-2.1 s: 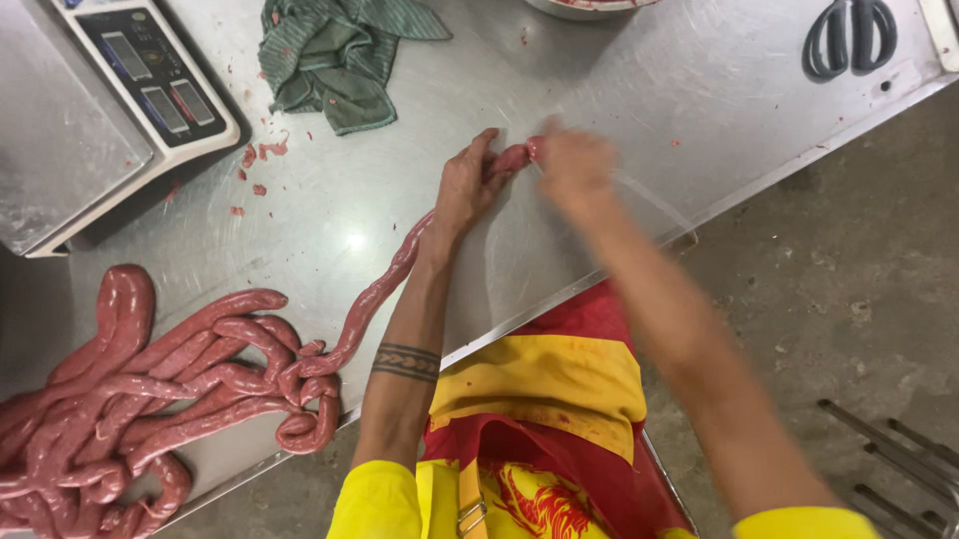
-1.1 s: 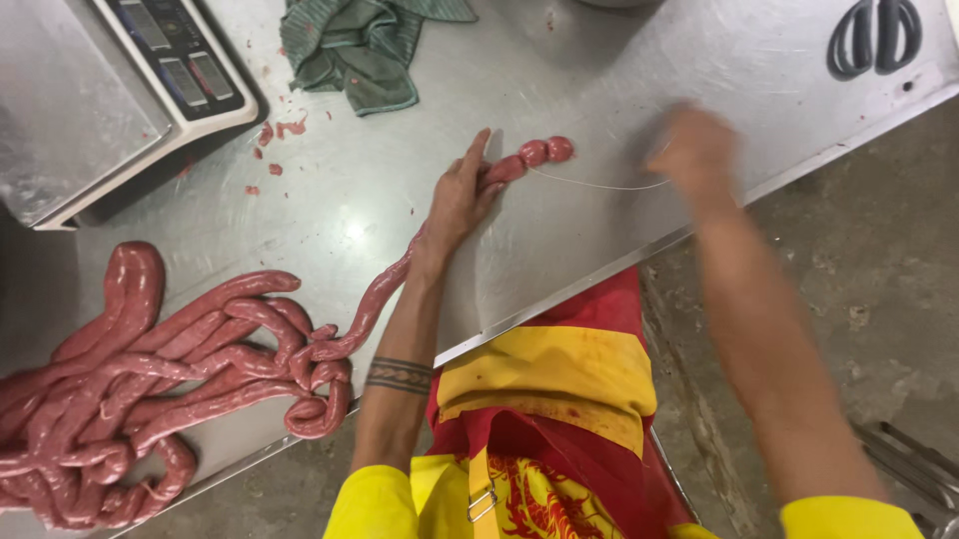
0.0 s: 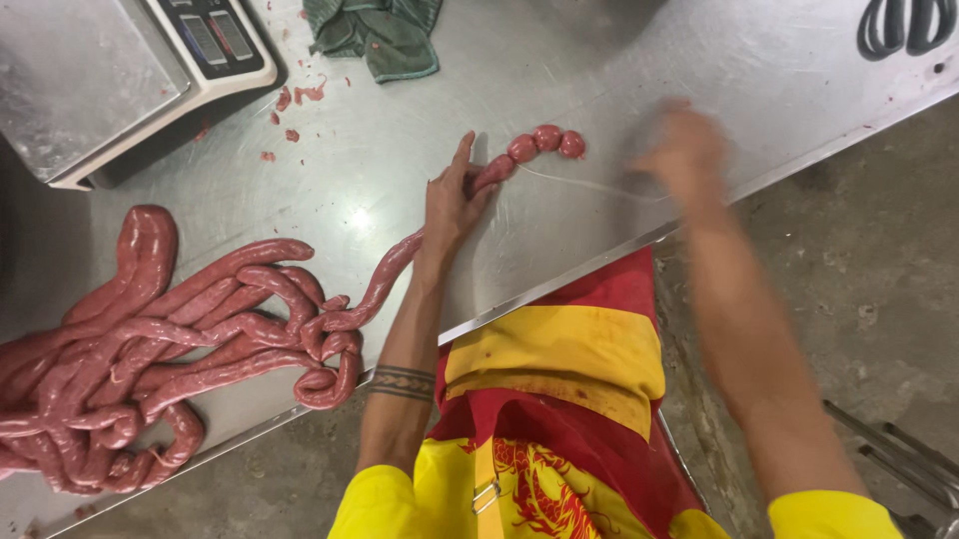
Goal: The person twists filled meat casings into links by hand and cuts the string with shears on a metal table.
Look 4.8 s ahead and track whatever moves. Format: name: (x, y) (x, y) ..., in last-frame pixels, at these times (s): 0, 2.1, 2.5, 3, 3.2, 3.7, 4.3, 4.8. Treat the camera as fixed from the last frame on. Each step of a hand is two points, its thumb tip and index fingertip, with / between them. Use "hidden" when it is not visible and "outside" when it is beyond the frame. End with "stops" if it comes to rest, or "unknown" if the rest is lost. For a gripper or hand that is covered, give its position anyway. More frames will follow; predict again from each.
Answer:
long filled sausage casing strand: (417, 241) (439, 228) (446, 228) (422, 232) (422, 243) (433, 231) (439, 234) (448, 237)
thin white string: (584, 183) (613, 164) (641, 282) (664, 175) (558, 170) (621, 317) (645, 310) (662, 305)
left hand: (493, 187)/(475, 133) (506, 172)/(471, 126) (501, 169)/(497, 142) (487, 205)/(474, 149) (481, 198)/(442, 153) (488, 208)/(499, 185) (491, 213)/(488, 206) (493, 209)/(492, 207)
right hand: (631, 169)/(646, 142) (648, 126)/(665, 104) (770, 402)/(754, 381) (836, 194)/(845, 177) (592, 136)/(595, 123) (801, 457)/(778, 427) (598, 144)/(607, 129) (836, 389)/(817, 385)

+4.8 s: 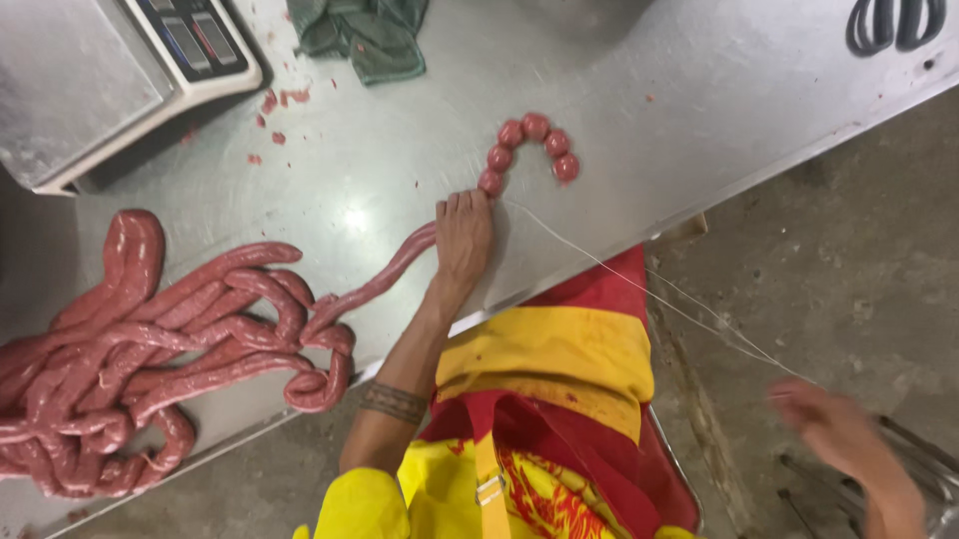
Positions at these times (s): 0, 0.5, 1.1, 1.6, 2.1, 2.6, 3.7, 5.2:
long filled sausage casing strand: (435, 232) (478, 193) (462, 183) (456, 194) (455, 199) (468, 205) (474, 201) (556, 91)
thin white string: (652, 295) (564, 235) (630, 271) (614, 165) (556, 274) (633, 256) (639, 308) (604, 169)
left hand: (479, 203)/(478, 201) (470, 207)/(470, 200) (469, 200)/(487, 184) (457, 205)/(430, 161) (459, 206)/(440, 168) (479, 220)/(457, 197) (481, 229)/(462, 189) outside
right hand: (823, 372)/(805, 369) (576, 144)/(578, 111) (782, 399)/(762, 376) (748, 140)/(758, 117) (653, 345)/(646, 318) (810, 312)/(821, 289) (810, 367)/(800, 361) (746, 121)/(766, 100)

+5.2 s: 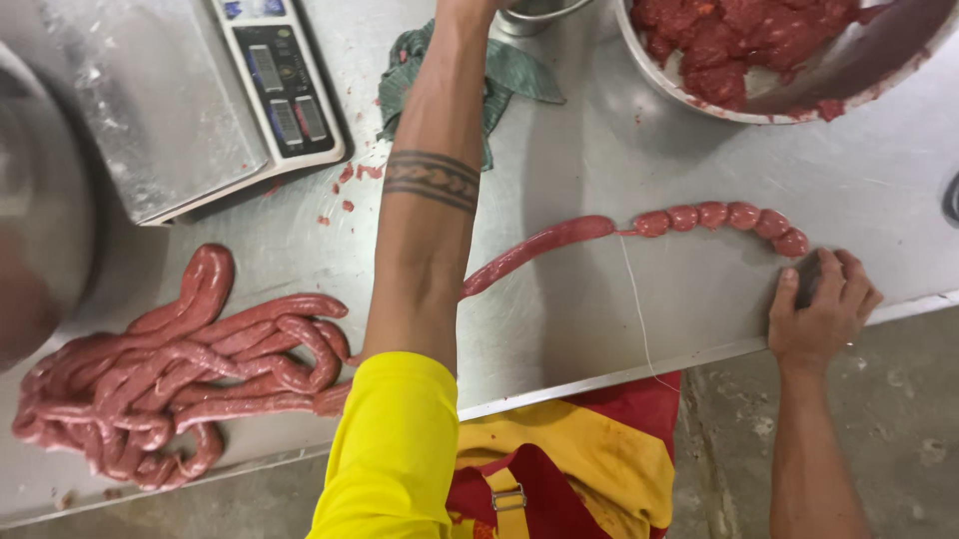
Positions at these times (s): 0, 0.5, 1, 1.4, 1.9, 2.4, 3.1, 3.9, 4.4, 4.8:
long filled sausage casing strand: (599, 226) (599, 226) (583, 197) (555, 208) (499, 226) (500, 223) (530, 221) (536, 209) (539, 220) (536, 222)
left hand: (498, 11)/(491, 10) (267, 388)/(253, 377) (607, 230)/(562, 185) (392, 338)/(378, 328) (345, 387)/(348, 359) (369, 293)/(358, 293) (376, 362)/(392, 359) (366, 385)/(368, 370) (362, 386)/(363, 378) (452, 316)/(426, 286)
right hand: (790, 283)/(816, 268) (793, 275)/(821, 255) (794, 261)/(824, 241) (710, 246)/(733, 225) (529, 213)/(518, 198) (529, 229)/(519, 195) (378, 322)/(370, 278) (327, 404)/(324, 350) (469, 267)/(456, 230) (578, 215)/(550, 189)

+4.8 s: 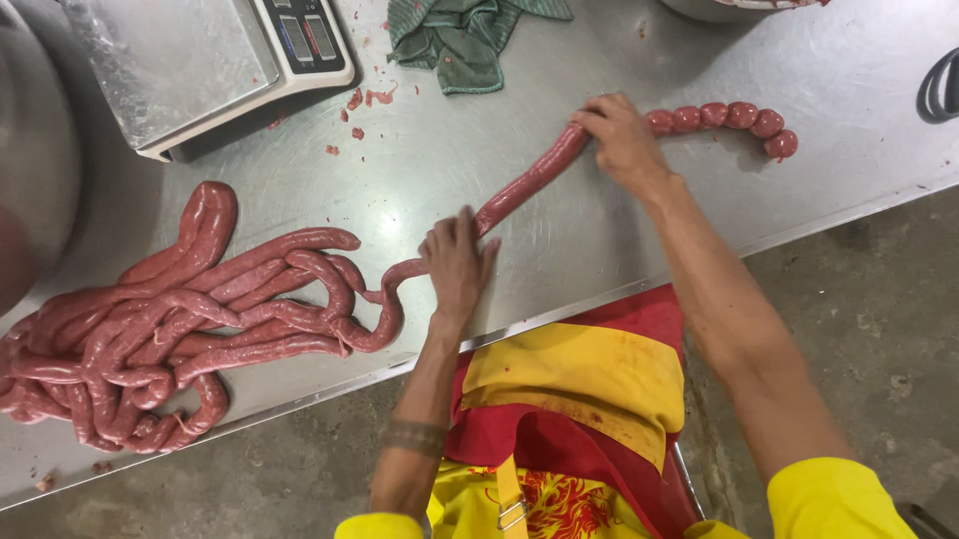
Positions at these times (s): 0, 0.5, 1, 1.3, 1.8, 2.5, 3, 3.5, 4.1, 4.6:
long filled sausage casing strand: (569, 144) (578, 132) (596, 131) (615, 134) (613, 145) (605, 145) (597, 155) (589, 150) (587, 168) (586, 160)
thin white string: (649, 218) (649, 218) (648, 216) (719, 244) (799, 223) (686, 323) (745, 210) (654, 296) (697, 215) (659, 325)
left hand: (486, 248)/(459, 217) (477, 261)/(467, 262) (503, 236)/(488, 219) (609, 164)/(634, 145) (588, 168)/(623, 131) (586, 154)/(596, 130) (561, 182)/(580, 135) (557, 164)/(553, 143) (540, 199)/(545, 152) (532, 184)/(528, 164)
right hand: (602, 142)/(574, 117) (454, 270)/(434, 227) (657, 245)/(687, 234) (803, 328)/(841, 320) outside (818, 500)/(795, 471) (918, 229)/(937, 206) (745, 439)/(730, 395) (838, 215)/(857, 192) (774, 488)/(762, 455)

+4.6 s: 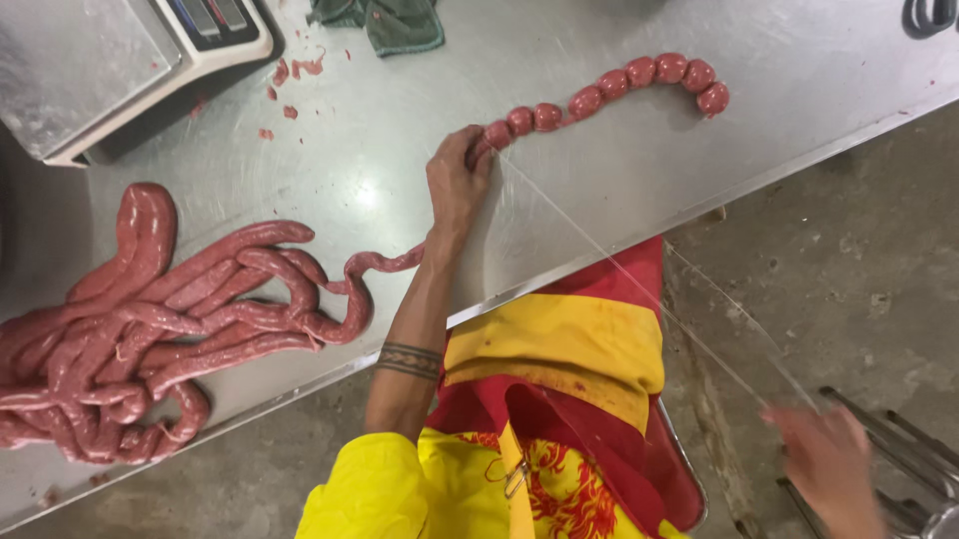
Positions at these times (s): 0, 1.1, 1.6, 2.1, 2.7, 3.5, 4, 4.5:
long filled sausage casing strand: (542, 117) (528, 125) (536, 128) (519, 135) (524, 132) (509, 142) (513, 133) (530, 116)
thin white string: (637, 280) (642, 306) (655, 206) (529, 271) (634, 188) (644, 323) (593, 272) (627, 309)
left hand: (486, 150)/(479, 127) (457, 173)/(444, 148) (464, 210)/(470, 177) (445, 192)/(429, 173) (450, 227)/(444, 183) (421, 203)/(416, 172) (438, 180)/(452, 163) (438, 171)/(450, 159)
right hand: (753, 432)/(741, 401) (794, 417)/(771, 400) (922, 250)/(931, 215) (610, 383)/(592, 337) (862, 208)/(886, 172) (829, 401)/(805, 385) (620, 92)/(658, 37) (817, 427)/(808, 408)

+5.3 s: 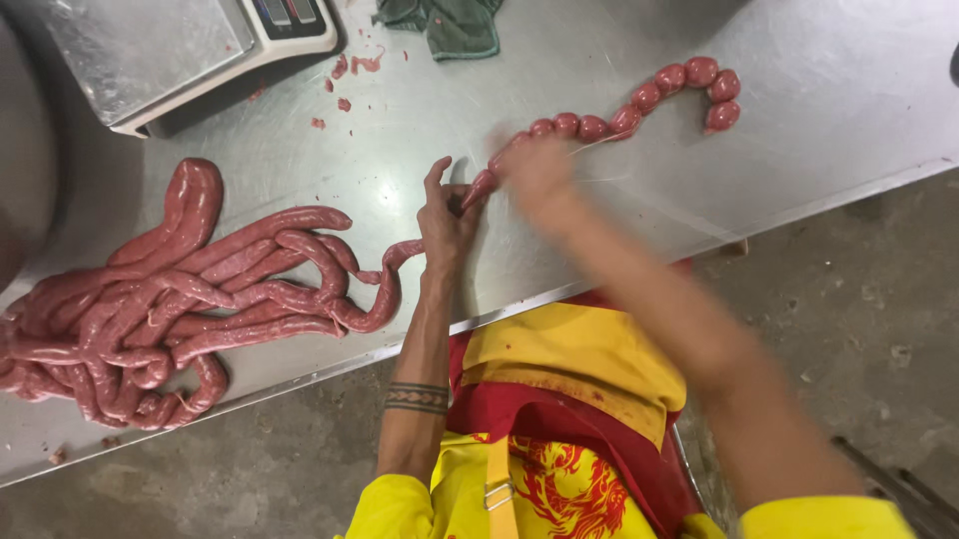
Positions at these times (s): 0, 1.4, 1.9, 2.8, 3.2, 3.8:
long filled sausage casing strand: (581, 127) (589, 123) (597, 130) (590, 137) (588, 148) (548, 153)
thin white string: (599, 144) (601, 278) (697, 199) (657, 296) (620, 192) (687, 343)
left hand: (483, 198)/(444, 162) (465, 169)/(464, 174) (491, 200)/(489, 196) (463, 198)/(469, 188) (456, 198)/(444, 166) (469, 178)/(451, 144)
right hand: (542, 180)/(544, 169) (744, 356)/(751, 356) (854, 169)/(901, 135) (902, 425)/(921, 401) (691, 134)/(711, 110) (806, 446)/(792, 422)

